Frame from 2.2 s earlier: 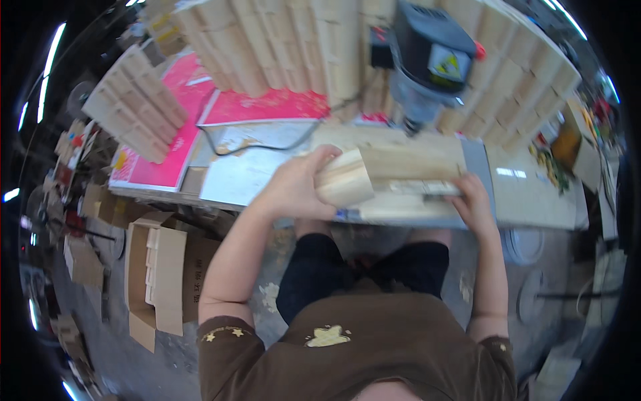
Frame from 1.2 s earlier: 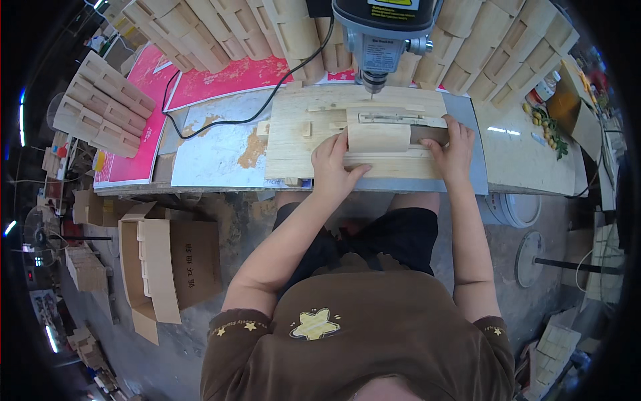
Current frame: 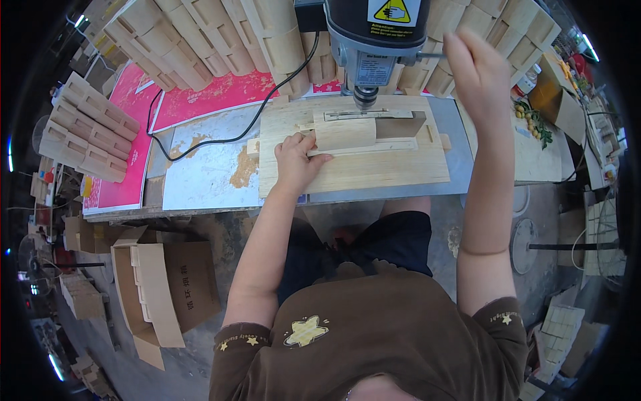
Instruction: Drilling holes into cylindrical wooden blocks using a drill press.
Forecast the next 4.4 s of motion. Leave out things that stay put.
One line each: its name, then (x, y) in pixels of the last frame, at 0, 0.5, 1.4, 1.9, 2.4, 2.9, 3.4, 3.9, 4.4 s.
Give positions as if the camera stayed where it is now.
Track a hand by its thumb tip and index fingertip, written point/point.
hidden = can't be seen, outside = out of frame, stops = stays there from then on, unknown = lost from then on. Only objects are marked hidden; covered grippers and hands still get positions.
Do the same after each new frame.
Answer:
cylindrical wooden block with grooves: (345, 129) (351, 126) (369, 126) (376, 127) (376, 123) (362, 135) (275, 166) (343, 165) (370, 137)
wooden jig with metal guide: (386, 131) (395, 132) (408, 130) (413, 133) (417, 130) (401, 139) (392, 159) (393, 161) (408, 141)
drill press feed lever with red knob: (445, 55) (428, 100) (447, 46) (429, 104) (447, 4) outside hidden hidden hidden
left hand: (327, 158)/(319, 138) (333, 157)/(323, 137) (348, 152)/(342, 133) (353, 154)/(344, 134) (359, 154)/(350, 131) (348, 159)/(338, 139) (270, 179)/(263, 176) (325, 145)/(321, 159) (356, 173)/(337, 138)
right hand: (445, 36)/(447, 39) (421, 112)/(415, 104) (448, 22)/(444, 35) (421, 119)/(416, 110) outside/(438, 1) (409, 132)/(411, 117) (417, 149)/(418, 135) (410, 152)/(411, 135) (415, 138)/(414, 115)

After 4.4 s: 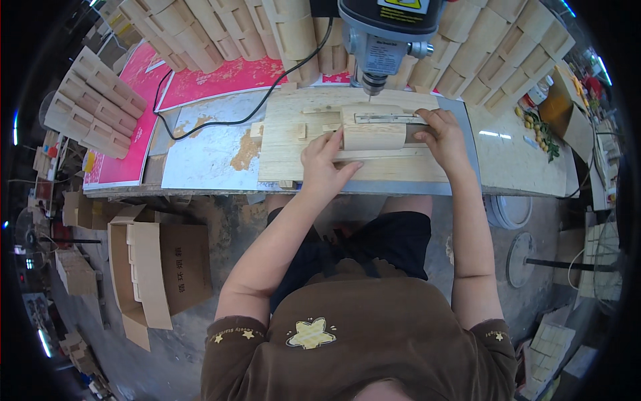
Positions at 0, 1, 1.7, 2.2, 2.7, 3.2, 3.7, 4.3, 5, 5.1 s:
cylindrical wooden block with grooves: (374, 130) (351, 120) (352, 120) (372, 118) (370, 118) (373, 121) (373, 118) (284, 146) (344, 146) (354, 145)
wooden jig with metal guide: (412, 137) (392, 127) (393, 127) (412, 127) (411, 128) (411, 128) (412, 127) (383, 153) (395, 150) (396, 150)
drill press feed lever with red knob: hidden (455, 8) (429, 94) outside (437, 80) (440, 78) outside stops
left hand: (357, 166)/(340, 128) (335, 147)/(325, 128) (334, 146)/(327, 124) (353, 146)/(343, 119) (352, 146)/(343, 123) (353, 148)/(344, 118) (358, 140)/(349, 119) (268, 140)/(269, 143) (333, 155)/(323, 145) (339, 159)/(328, 143)
right hand: (419, 135)/(420, 111) outside/(451, 5) (421, 112)/(421, 97) outside (438, 93)/(435, 97) (440, 87)/(439, 85) (429, 50)/(430, 39) (408, 147)/(411, 132) (414, 145)/(416, 129) (413, 143)/(415, 127)

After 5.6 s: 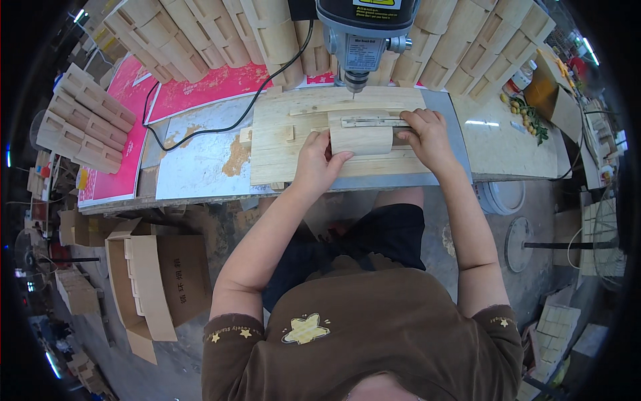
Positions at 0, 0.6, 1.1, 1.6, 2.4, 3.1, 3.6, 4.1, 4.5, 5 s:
cylindrical wooden block with grooves: (361, 133) (339, 117) (338, 117) (337, 117) (361, 115) (363, 115) (371, 117) (368, 109) (346, 134) (180, 189)
wooden jig with metal guide: (399, 139) (377, 122) (380, 121) (379, 121) (400, 121) (398, 120) (416, 117) (411, 109) (401, 129) (367, 157)
drill press feed lever with red knob: outside outside outside (417, 63) outside (413, 82) hidden hidden hidden hidden
left hand: (348, 155)/(335, 133) (326, 147)/(313, 118) (322, 147)/(315, 123) (320, 146)/(313, 127) (342, 145)/(336, 123) (344, 142)/(337, 120) (356, 142)/(343, 128) (365, 131)/(348, 113) (337, 151)/(323, 135) (180, 191)/(166, 182)
right hand: (401, 133)/(402, 117) (380, 115)/(380, 96) outside (424, 81)/(419, 74) outside (406, 101)/(404, 92) outside (413, 100)/(406, 82) (408, 119)/(402, 102) (404, 147)/(400, 129)

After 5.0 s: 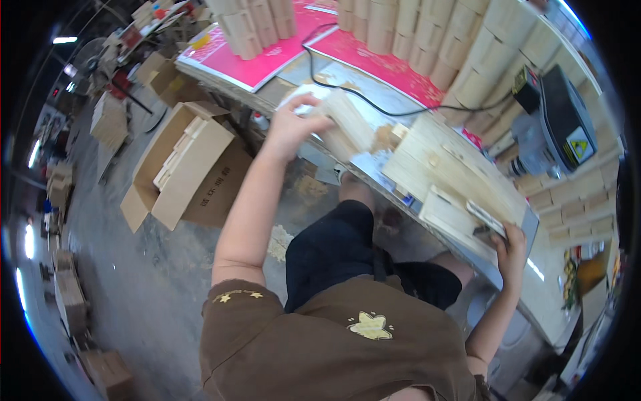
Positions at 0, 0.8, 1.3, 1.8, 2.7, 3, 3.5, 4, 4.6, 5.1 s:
cylindrical wooden block with grooves: (344, 124) (344, 115) (290, 44) (286, 35) stops
cylindrical wooden block with grooves: (515, 26) (515, 26) (515, 26) (515, 26) (518, 22) (517, 16) (450, 186) (466, 209) (481, 204) (479, 181)
wooden jig with metal guide: (469, 225) (474, 231) (476, 243) (475, 247) (469, 226) (470, 227) (477, 223) (481, 231) (497, 230) (496, 208)
left hand: (332, 124)/(323, 107) (343, 133)/(325, 105) (298, 54)/(281, 46) (297, 42)/(271, 39) (525, 52)/(493, 0) (513, 49)/outside (421, 194)/(449, 154) (438, 215)/(464, 182) (450, 222)/(460, 182) (448, 194)/(455, 162)
right hand: (497, 239)/(504, 225) (496, 246)/(505, 231) (494, 262)/(504, 247) (492, 269)/(503, 253) (483, 247)/(497, 230) (484, 243)/(497, 227) (489, 232)/(500, 217) (489, 236)/(500, 220) (497, 233)/(521, 226) (497, 210)/(521, 202)

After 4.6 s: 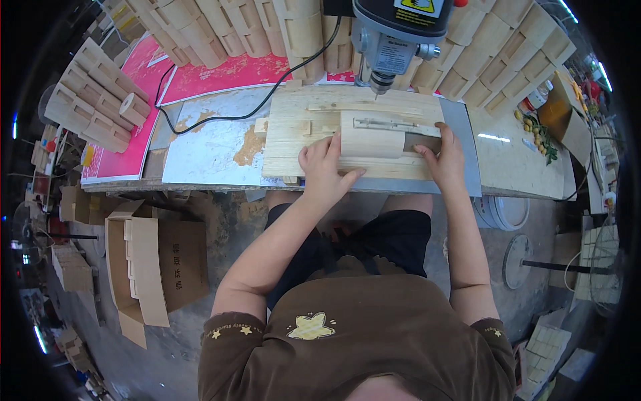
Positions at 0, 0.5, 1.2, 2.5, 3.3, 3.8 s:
cylindrical wooden block with grooves: (372, 135) (359, 115) (357, 117) (377, 116) stops
wooden jig with metal guide: (412, 144) (398, 124) (397, 126) (415, 126) stops
drill press feed lever with red knob: (460, 3) (460, 3) (460, 27) (461, 12) (444, 91) (453, 4)
left hand: (358, 171)/(339, 130) (342, 145)/(327, 113) (338, 147)/(332, 122) (358, 144)/(350, 121) (363, 144)/(355, 113) (363, 141)/(354, 122)
right hand: (417, 146)/(437, 122) (402, 125)/(422, 100) outside/(456, 8) outside/(455, 5) (443, 100)/(438, 94) (445, 17)/(441, 12)

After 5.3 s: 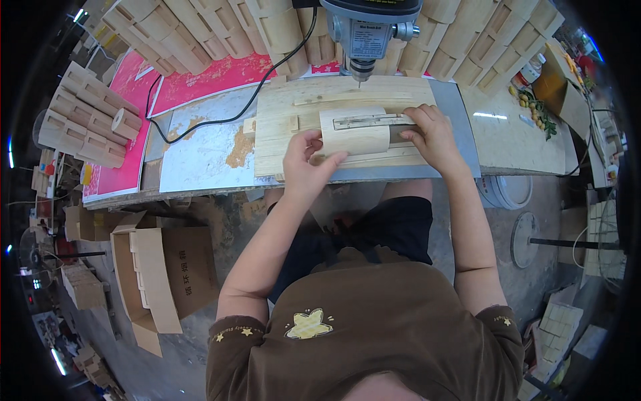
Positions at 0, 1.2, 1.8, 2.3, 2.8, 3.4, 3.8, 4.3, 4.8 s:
cylindrical wooden block with grooves: (355, 132) (342, 106) (342, 106) (341, 106) (366, 105) (367, 105) (365, 104) (365, 105) (270, 148)
wooden jig with metal guide: (397, 137) (385, 112) (385, 111) (385, 111) (406, 111) (404, 110) (406, 111) (404, 110) (377, 146)
drill press feed lever with red knob: hidden outside (424, 56) (431, 47) (439, 13) (421, 79) (434, 2) hidden hidden
left hand: (343, 151)/(322, 135) (328, 136)/(319, 117) (328, 139)/(318, 108) (329, 138)/(319, 109) (353, 135)/(342, 106) (351, 136)/(340, 107) (349, 135)/(339, 106) (351, 128)/(339, 109) (242, 134)/(249, 146)
right hand: (406, 133)/(406, 114) outside (426, 73)/(423, 59) (436, 46)/(438, 52) outside (411, 92)/(411, 84) outside (407, 106)/(409, 79) (410, 138)/(411, 124)

